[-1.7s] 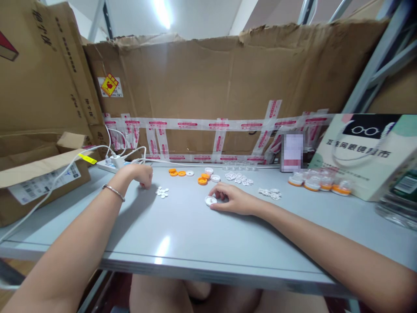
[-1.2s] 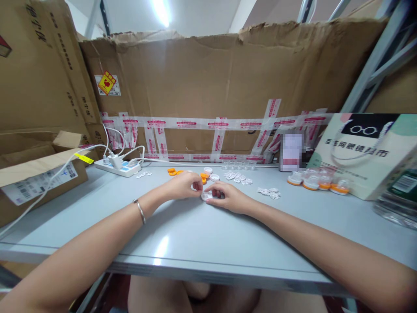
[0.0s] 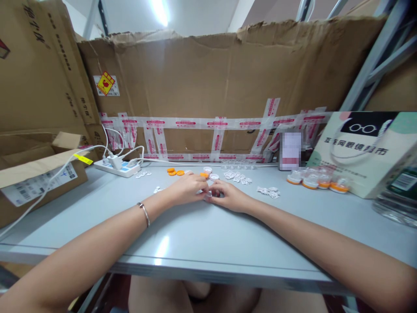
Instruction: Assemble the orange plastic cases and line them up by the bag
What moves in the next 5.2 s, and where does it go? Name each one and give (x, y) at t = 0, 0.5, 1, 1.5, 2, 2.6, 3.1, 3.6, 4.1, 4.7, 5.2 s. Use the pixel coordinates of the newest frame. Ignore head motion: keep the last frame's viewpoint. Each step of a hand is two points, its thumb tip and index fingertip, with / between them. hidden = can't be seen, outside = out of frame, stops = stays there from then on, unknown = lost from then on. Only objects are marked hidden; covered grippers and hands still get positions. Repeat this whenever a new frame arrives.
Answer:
left hand: (206, 193)/(206, 195) (206, 194)/(205, 195) (206, 193)/(207, 195) (207, 193)/(209, 191) (207, 197)/(209, 196) (206, 195)/(208, 198) (206, 196)/(208, 199) (150, 184)/(155, 184) (157, 189)/(161, 187) (202, 194)/(205, 196) (204, 196)/(208, 200)
right hand: (207, 200)/(204, 196) (207, 200)/(204, 195) (207, 200)/(204, 196) (209, 199)/(205, 194) (211, 197)/(210, 194) (210, 196)/(211, 198) (210, 196)/(211, 200) (208, 197)/(207, 184) (208, 201)/(207, 187) stops

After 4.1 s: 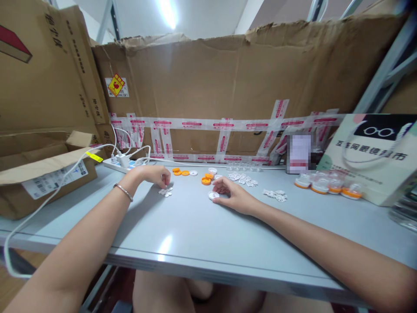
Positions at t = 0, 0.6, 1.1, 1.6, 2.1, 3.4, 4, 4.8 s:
left hand: (163, 187)/(167, 186) (207, 194)/(210, 196) (209, 196)/(213, 200) (172, 186)/(175, 184) (168, 193)/(171, 194) (216, 201)/(214, 195) stops
right hand: (214, 201)/(213, 187) (214, 200)/(212, 188) (214, 201)/(213, 188) (214, 201)/(213, 189) (213, 202)/(213, 189) (220, 194)/(215, 198) (218, 195)/(215, 199) (225, 195)/(216, 199)

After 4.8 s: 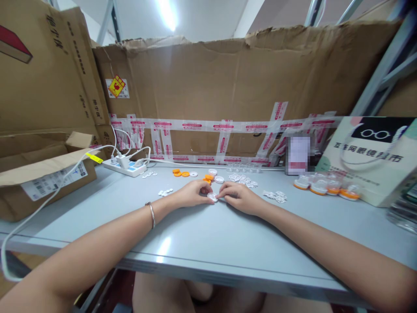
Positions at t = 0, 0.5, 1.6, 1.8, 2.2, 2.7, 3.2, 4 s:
white round plastic case base: (212, 197) (217, 193) (216, 198) (217, 199) (216, 195) (218, 191) stops
left hand: (216, 204)/(214, 195) (216, 199)/(217, 190) (215, 197)/(213, 197) (214, 197)/(213, 197) (212, 188)/(213, 190) (208, 177)/(211, 177) (215, 182)/(210, 178) (212, 185)/(216, 181)
right hand: (225, 196)/(216, 200) (220, 192)/(216, 185) (215, 199)/(215, 192) (214, 198)/(216, 192) (216, 196)/(215, 190) (217, 199)/(215, 188) (218, 197)/(213, 188) (218, 196)/(211, 185)

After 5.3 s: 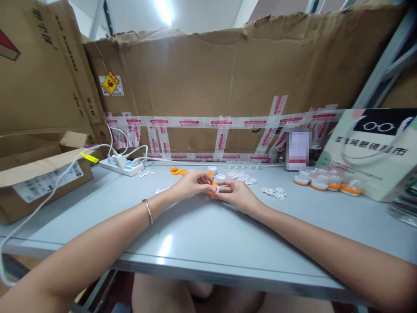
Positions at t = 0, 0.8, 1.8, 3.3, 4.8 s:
orange round plastic cap: (212, 188) (197, 195) stops
left hand: (216, 190)/(214, 185) (212, 191)/(211, 186) (208, 191)/(209, 192) stops

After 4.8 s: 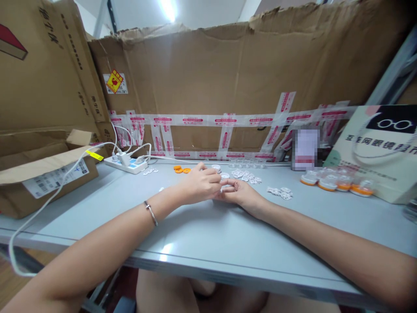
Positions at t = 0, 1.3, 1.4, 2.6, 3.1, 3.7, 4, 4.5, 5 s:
white round plastic case base: (219, 191) (216, 199) (215, 199) (218, 188) stops
orange round plastic cap: (202, 193) (202, 193) (202, 193) (202, 193) (202, 193) (202, 193) (202, 193) (210, 183) (214, 185)
left hand: (222, 190)/(214, 192) (216, 198)/(215, 194) (216, 198)/(215, 192) (218, 183)/(221, 183) (215, 188)/(215, 182) (217, 188)/(213, 180) (209, 184)/(207, 177) (210, 187)/(215, 181) (214, 190)/(217, 181)
right hand: (216, 198)/(216, 189) (214, 206)/(212, 194) (214, 206)/(212, 194) (219, 196)/(214, 182) (218, 195)/(212, 180) (219, 190)/(212, 180) (218, 192)/(214, 181) (219, 192)/(216, 184) (216, 194)/(212, 185)

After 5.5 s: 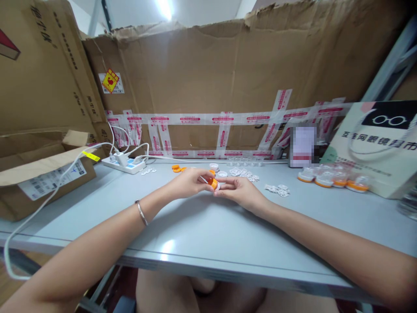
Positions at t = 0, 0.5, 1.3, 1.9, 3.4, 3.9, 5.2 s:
orange round plastic cap: (214, 184) (215, 186) (214, 185) (212, 186) (202, 182) (195, 192) (195, 190)
left hand: (213, 190)/(217, 183) (212, 190)/(218, 186) (213, 188)/(217, 186) (214, 190)/(216, 186) (205, 185)/(205, 181) (207, 186)/(208, 182) (203, 196)/(203, 187)
right hand: (214, 193)/(211, 181) (213, 195)/(216, 185) (213, 191)/(216, 182) (213, 193)/(213, 185) (216, 195)/(217, 185) (217, 203)/(216, 189) (216, 197)/(217, 185)

